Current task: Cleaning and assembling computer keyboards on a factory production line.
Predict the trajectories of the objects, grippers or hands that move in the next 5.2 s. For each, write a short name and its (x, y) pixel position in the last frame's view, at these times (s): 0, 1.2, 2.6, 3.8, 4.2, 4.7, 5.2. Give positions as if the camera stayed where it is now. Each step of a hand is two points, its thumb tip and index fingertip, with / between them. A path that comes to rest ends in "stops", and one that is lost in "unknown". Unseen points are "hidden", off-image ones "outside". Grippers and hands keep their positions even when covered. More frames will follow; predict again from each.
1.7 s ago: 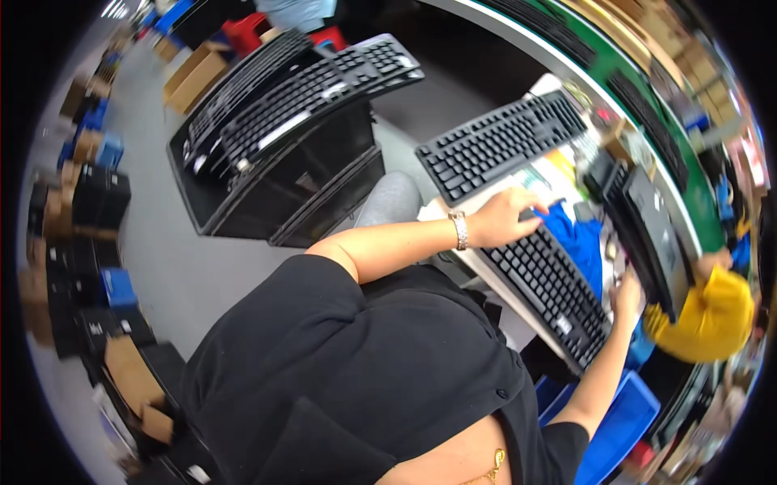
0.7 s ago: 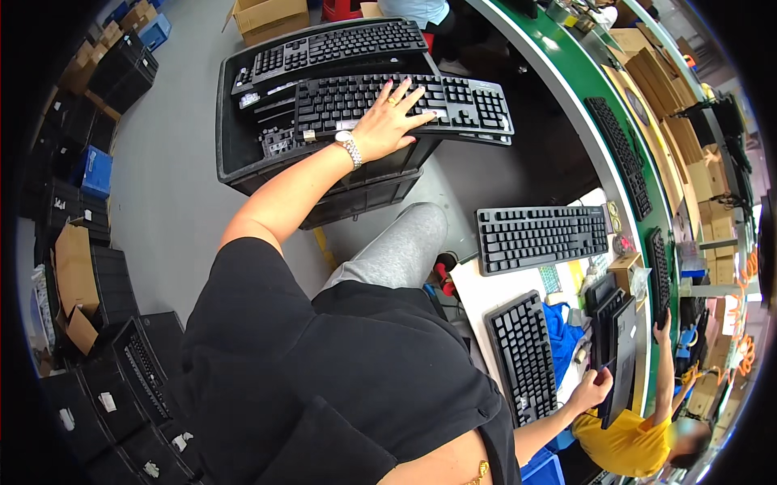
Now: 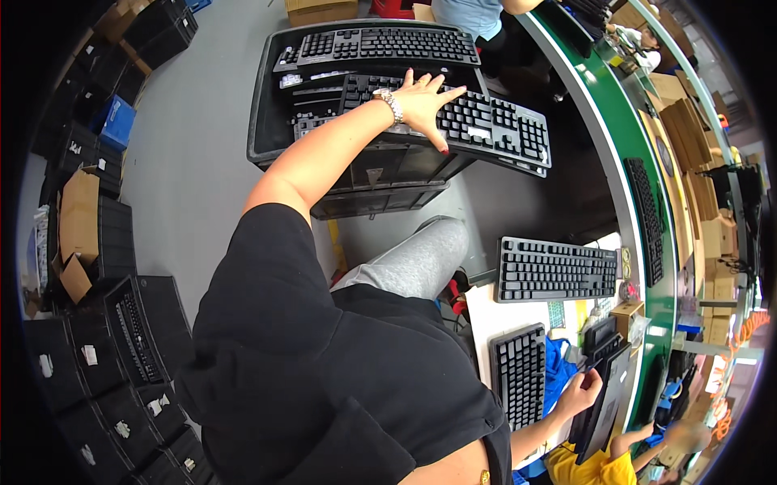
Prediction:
black keyboard with missing spacebar: (449, 118) (390, 38) (271, 44) (276, 50) stops
black spare-parts keyboard: (382, 46) (382, 46) (382, 46) (398, 45) (440, 14) outside (470, 81)
small metal tweezers: hidden hidden hidden (521, 209) (538, 236) hidden hidden
left hand: (435, 146)/(463, 88) (373, 66)/(363, 13) (288, 62)/(253, 36) (405, 70)/(417, 33) (439, 33)/outside outside (384, 62)/(408, 78)
right hand: (583, 376)/(591, 371) (578, 367)/(586, 359) (604, 292)/(611, 278) (514, 224)/(506, 214) (526, 252)/(521, 241) (566, 163)/(592, 151) (574, 165)/(571, 159)

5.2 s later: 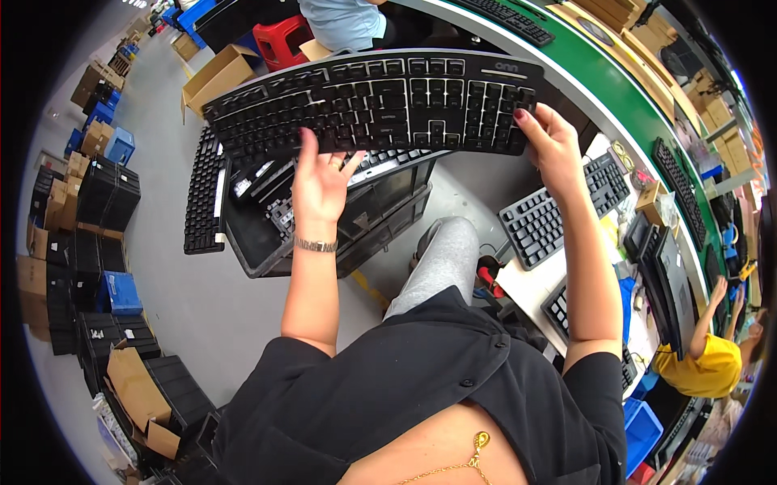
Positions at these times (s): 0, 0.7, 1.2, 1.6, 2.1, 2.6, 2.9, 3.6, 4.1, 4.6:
black spare-parts keyboard: (376, 107) (384, 141) (386, 141) (443, 150) stops
small metal tweezers: hidden (501, 99) (436, 125) (443, 136) (435, 138) (445, 137) (442, 137) (496, 223) (535, 302) (584, 391)
black keycap: hidden hidden hidden hidden hidden hidden (422, 143) (467, 159) (529, 290) (585, 369)
left hand: (297, 137)/(326, 134) (359, 170)/(367, 179) (405, 151)/(393, 135) (425, 168)/(420, 134) (427, 151)/(419, 135) (427, 150)/(421, 136) (425, 144)/(419, 132) (378, 115)/(377, 104) (464, 158)/(472, 145) (575, 370)/(596, 363)
right hand: (517, 117)/(512, 110) (489, 103)/(492, 114) (446, 110)/(441, 120) (455, 123)/(448, 130) (439, 127)/(442, 128) (461, 130)/(453, 133) (458, 130)/(451, 134) (475, 170)/(468, 178) (528, 297)/(531, 286) (581, 384)/(592, 375)

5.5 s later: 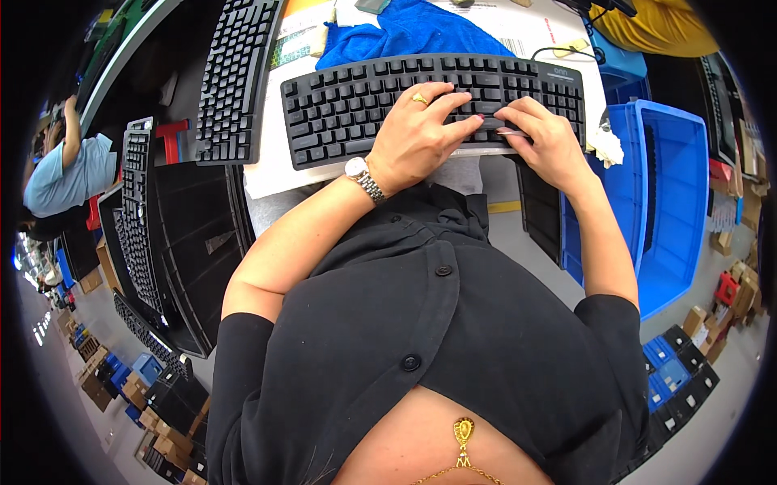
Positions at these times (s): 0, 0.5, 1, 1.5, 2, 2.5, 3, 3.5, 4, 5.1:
black wired keyboard: (435, 107) (435, 107) (435, 107) (435, 107) (435, 107) (435, 107) (435, 107) (435, 107) (435, 107) (435, 51)
small metal tweezers: (511, 132) (507, 145) (503, 159) (507, 151) (526, 110) (543, 71) (556, 37) (514, 14) stops
left hand: (464, 132)/(475, 119) (462, 131)/(475, 118) (448, 149)/(474, 121) (442, 152)/(473, 109) (430, 148)/(438, 75) (430, 150)/(438, 75) (429, 150)/(442, 77) (314, 124)/(284, 84) (301, 161)/(279, 130) (285, 107)/(243, 49)
right hand: (512, 134)/(503, 116) (505, 135)/(499, 119) (507, 148)/(502, 126) (503, 146)/(503, 124) (474, 154)/(480, 123) (471, 153)/(482, 126) (552, 49)/(562, 42) (590, 53)/(590, 44) (595, 130)/(593, 112) (632, 64)/(624, 57)

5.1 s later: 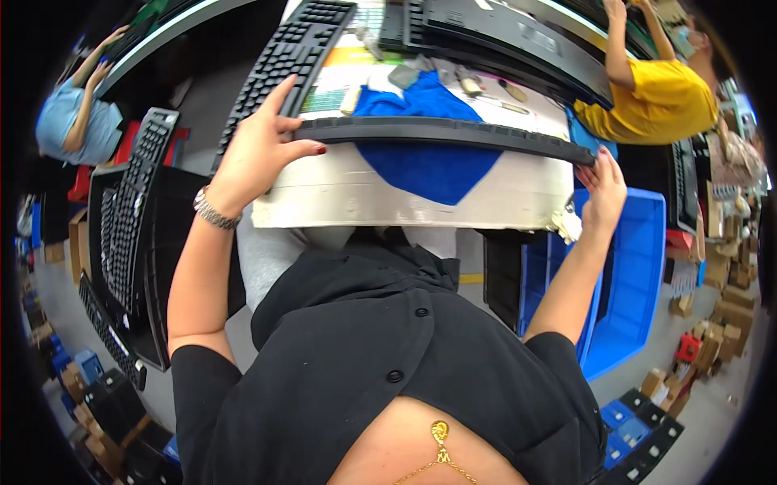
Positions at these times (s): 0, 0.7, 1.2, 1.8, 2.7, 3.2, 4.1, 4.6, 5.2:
black wired keyboard: (447, 133) (446, 120) (445, 122) (442, 117) (469, 117) (470, 126) (482, 125) (476, 136) (463, 158)
left hand: (319, 150)/(294, 84) (324, 132)/(302, 96) (317, 129)/(311, 106) (316, 122)/(310, 112) (316, 70)/(329, 101) (316, 88)/(331, 112) (340, 95)/(357, 114) (342, 114)/(357, 112) (335, 139)/(351, 136)
right hand: (602, 154)/(596, 148) (605, 155)/(576, 126) (605, 156)/(571, 123) (585, 129)/(582, 121) (637, 126)/(597, 123) (631, 135)/(592, 134) (626, 143)/(592, 142) (615, 141)/(589, 147) (604, 131)/(574, 157)

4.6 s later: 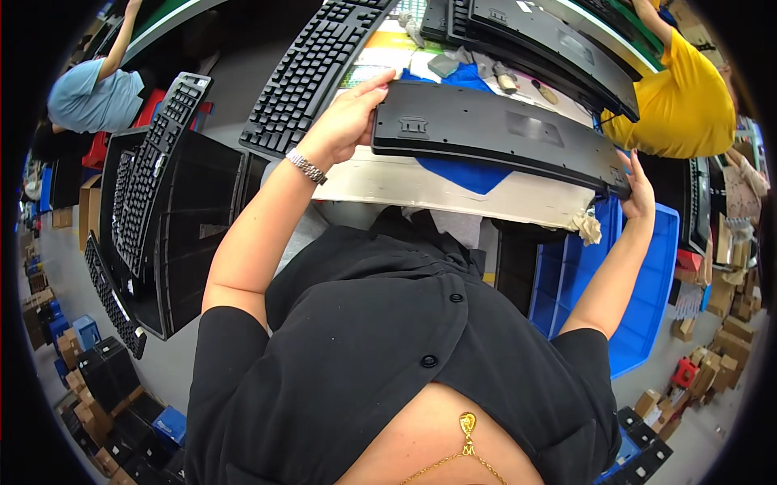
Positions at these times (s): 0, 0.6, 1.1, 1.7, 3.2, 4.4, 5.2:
black wired keyboard: (507, 131) (490, 151) (491, 150) (482, 137) (490, 133) (504, 120) outside
left hand: (385, 92)/(398, 92) (373, 116)/(388, 116) (369, 117)/(384, 117) (361, 115)/(374, 117) (391, 137)/(390, 97) (394, 125)/(388, 98) outside
right hand: (638, 152)/(612, 155) (629, 140)/(598, 163) (632, 145)/(607, 162) (559, 131)/(612, 122) (583, 188)/(598, 180) (640, 140)/(635, 151) unknown

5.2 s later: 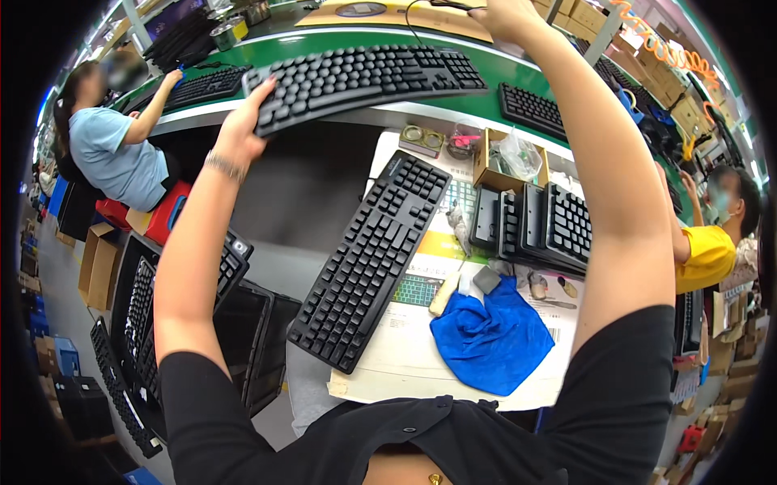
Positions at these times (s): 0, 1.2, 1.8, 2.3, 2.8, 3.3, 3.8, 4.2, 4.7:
black wired keyboard: (364, 80) (465, 93) (465, 93) (465, 93) (480, 96) (506, 103) stops
left hand: (272, 81)/(283, 85) (485, 195)/(482, 185) (399, 112)/(376, 94) (362, 105)/(345, 90) (398, 94)/(379, 93) (408, 98)/(402, 86) (422, 112)/(422, 96) (369, 113)/(367, 111) (428, 197)/(430, 166)
right hand: (481, 7)/outside (655, 301)/(653, 298) (666, 356)/(663, 354) (651, 346)/(650, 341) (643, 351)/(641, 349) (634, 346)/(632, 344) (632, 348)/(630, 346) (630, 355)/(628, 353) (655, 284)/(644, 285)

